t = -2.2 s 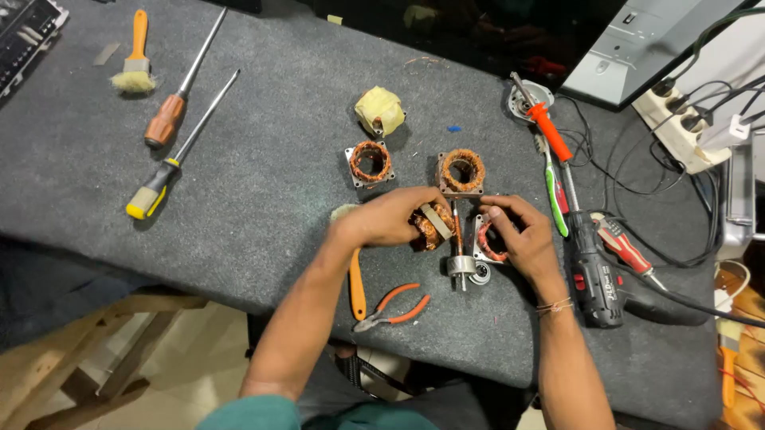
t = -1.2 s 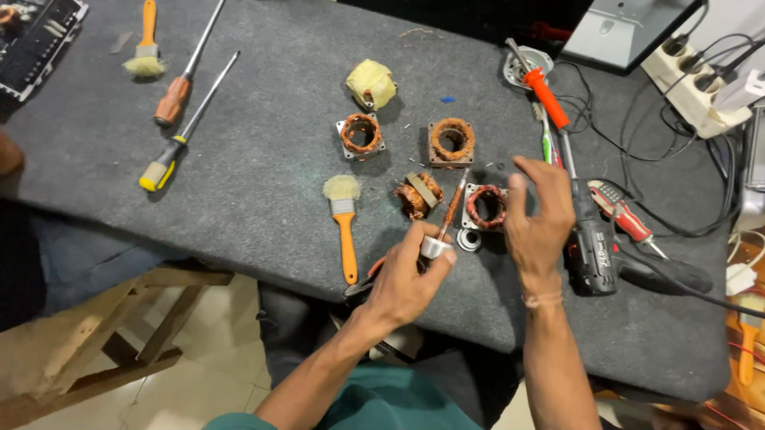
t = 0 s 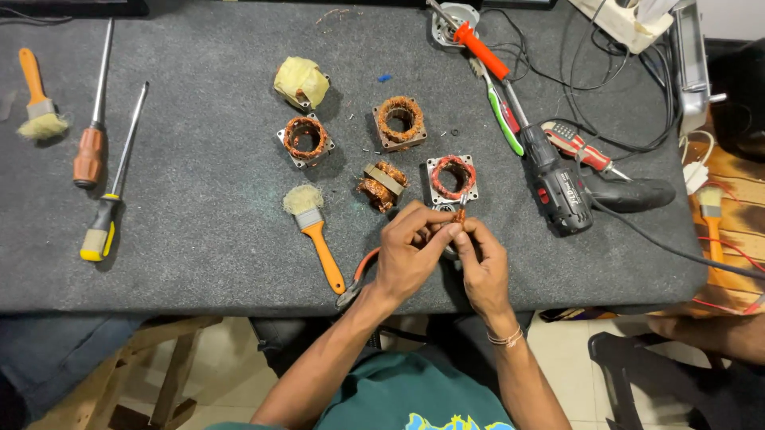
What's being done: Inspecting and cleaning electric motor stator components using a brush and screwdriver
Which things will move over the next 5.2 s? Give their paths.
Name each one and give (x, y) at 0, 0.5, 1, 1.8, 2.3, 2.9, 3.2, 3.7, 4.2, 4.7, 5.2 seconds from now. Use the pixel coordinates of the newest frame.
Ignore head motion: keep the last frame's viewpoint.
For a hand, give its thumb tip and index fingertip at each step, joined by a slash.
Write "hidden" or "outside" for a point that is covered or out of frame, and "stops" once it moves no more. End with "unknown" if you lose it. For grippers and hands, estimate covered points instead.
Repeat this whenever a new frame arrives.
metal rotor shaft wound with copper wire: (461, 223) (456, 240) (456, 264) (460, 275) (482, 249) (483, 250) (456, 263) (444, 262) (440, 276) (454, 251) (441, 259)
left hand: (459, 227)/(455, 216) (446, 231)/(450, 230) (451, 247)/(457, 247) (455, 298)/(454, 289) (465, 273)/(453, 254) (453, 251)/(451, 255) (434, 230)/(434, 233) (439, 279)/(418, 283) (388, 227)/(393, 243) (401, 241)/(409, 251) (381, 232)/(394, 251)
right hand: (458, 229)/(447, 233) (461, 242)/(448, 254) (467, 276)/(450, 281) (450, 276)/(443, 280) (481, 234)/(468, 234) (483, 235)/(463, 237) (465, 256)/(443, 238) (439, 273)/(428, 262) (435, 287)/(424, 267) (439, 259)/(433, 253) (428, 268)/(423, 252)

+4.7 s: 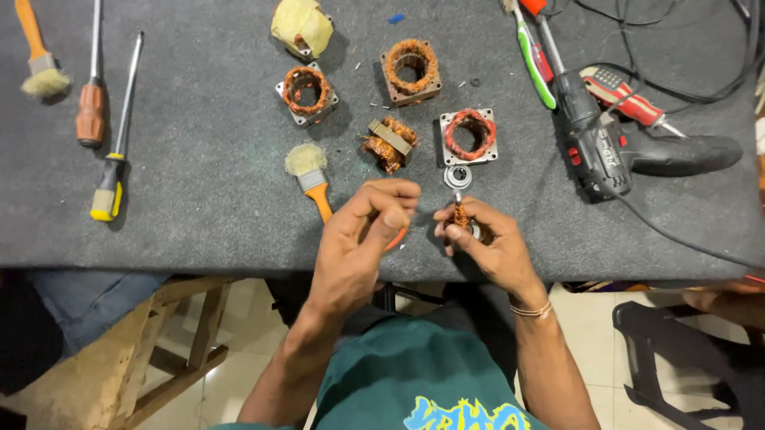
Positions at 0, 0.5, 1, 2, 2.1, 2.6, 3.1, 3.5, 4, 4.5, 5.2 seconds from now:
metal rotor shaft wound with copper wire: (464, 221) (449, 229) (434, 221) (449, 215) (454, 216) (477, 237) (481, 250) (488, 233) (492, 231) (486, 242) (492, 236)
left hand: (397, 212)/(406, 223) (377, 201)/(391, 222) (415, 236)/(423, 261) (406, 214)/(410, 227) (420, 213)/(422, 225) (460, 239)/(461, 233) (458, 240)/(460, 233) (441, 238)/(440, 236) (452, 252)/(454, 249) (456, 256)/(457, 250) (448, 256)/(463, 236)
right hand: (447, 230)/(440, 223) (433, 239)/(429, 221) (435, 226)/(424, 203) (435, 220)/(434, 193) (448, 224)/(448, 207) (480, 243)/(474, 233) (488, 264)/(475, 252) (495, 242)/(481, 236) (499, 239)/(486, 231) (494, 251)/(479, 241) (497, 244)/(482, 237)

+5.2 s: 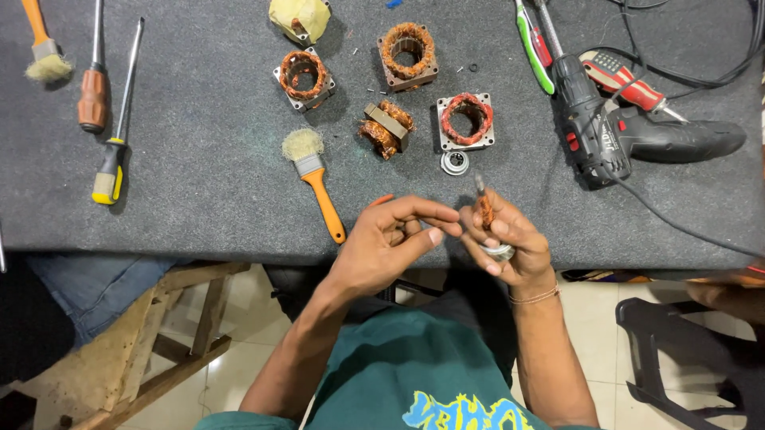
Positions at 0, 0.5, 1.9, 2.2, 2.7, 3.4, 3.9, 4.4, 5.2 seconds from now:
metal rotor shaft wound with copper wire: (488, 217) (486, 224) (481, 225) (477, 231) (480, 233) (479, 242) (480, 225) stops
left hand: (442, 233)/(457, 214) (441, 228)/(453, 225) (446, 240)/(456, 241) (435, 228)/(438, 224) (434, 240)/(434, 234) (439, 229)/(437, 226) (430, 238)/(434, 228) (439, 234)/(443, 229) (435, 225)/(444, 213)
right hand: (493, 226)/(478, 219) (514, 197)/(475, 224) (498, 208)/(472, 216) (486, 223)/(470, 223) (489, 243)/(465, 228) (480, 256)/(469, 252) (480, 238)/(467, 235) (476, 234)/(462, 232) (476, 232)/(460, 228)

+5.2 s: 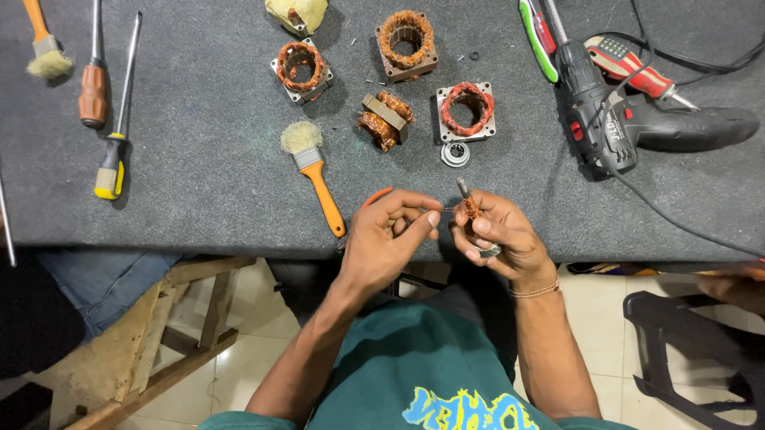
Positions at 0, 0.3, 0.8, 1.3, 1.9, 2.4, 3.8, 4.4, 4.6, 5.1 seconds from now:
metal rotor shaft wound with copper wire: (475, 214) (472, 213) (468, 211) (462, 213) (462, 213) (460, 212) (471, 214) (472, 228) (480, 242) (452, 224)
left hand: (434, 217)/(443, 205) (436, 222)/(444, 218) (444, 233)/(454, 220) (440, 225)/(448, 215) (436, 219)/(445, 208) (435, 220)/(442, 211) (438, 225)/(446, 223) (435, 236)/(440, 234) (437, 235)/(442, 234) (420, 225)/(423, 224)
right hand: (476, 225)/(460, 220) (474, 224)/(458, 219) (470, 222)/(454, 215) (469, 221)/(452, 207) (467, 220)/(450, 209) (467, 220)/(451, 207) (476, 223)/(461, 210) (478, 224)/(469, 213) (489, 221)/(474, 226) (460, 253)/(449, 217)

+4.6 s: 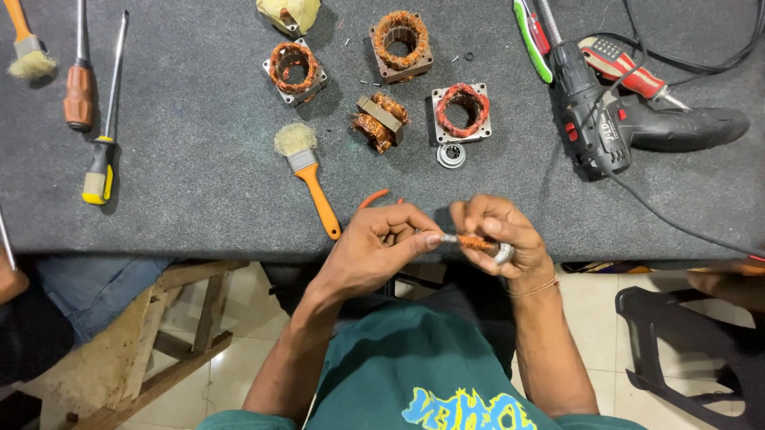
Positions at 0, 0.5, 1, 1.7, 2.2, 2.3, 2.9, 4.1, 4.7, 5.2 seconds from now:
metal rotor shaft wound with copper wire: (478, 244) (449, 226) (448, 210) (460, 208) (446, 201) (444, 203) (428, 214) (440, 207) (434, 213) (436, 215)
left hand: (435, 238)/(440, 237) (418, 228)/(421, 227) (415, 212)/(418, 218) (429, 220)/(432, 221) (426, 227)/(439, 224) (428, 230)/(441, 227) (406, 231)/(415, 233) (421, 224)/(429, 234) (417, 218)/(421, 236) (415, 223)/(420, 234)
right hand: (486, 223)/(471, 228) (458, 255)/(446, 219) (465, 243)/(456, 199) (481, 204)/(456, 204) (463, 216)/(450, 198) (456, 218)/(446, 198) (428, 222)/(424, 201) (447, 210)/(445, 198) (452, 210)/(439, 204) (445, 217)/(439, 205)

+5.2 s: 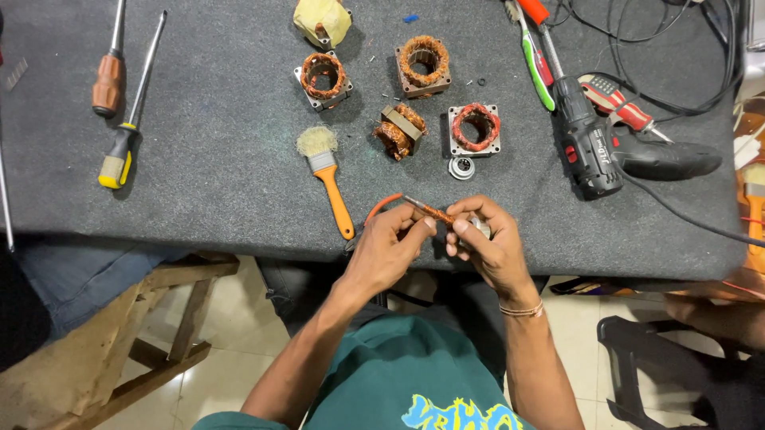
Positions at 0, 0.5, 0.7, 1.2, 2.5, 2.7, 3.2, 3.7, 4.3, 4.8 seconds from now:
left hand: (430, 225)/(434, 236) (438, 218)/(438, 220) (440, 221)/(442, 228) (435, 211)/(433, 213) (432, 210)/(433, 222) (436, 219)/(432, 219) (432, 215)/(431, 223) stops

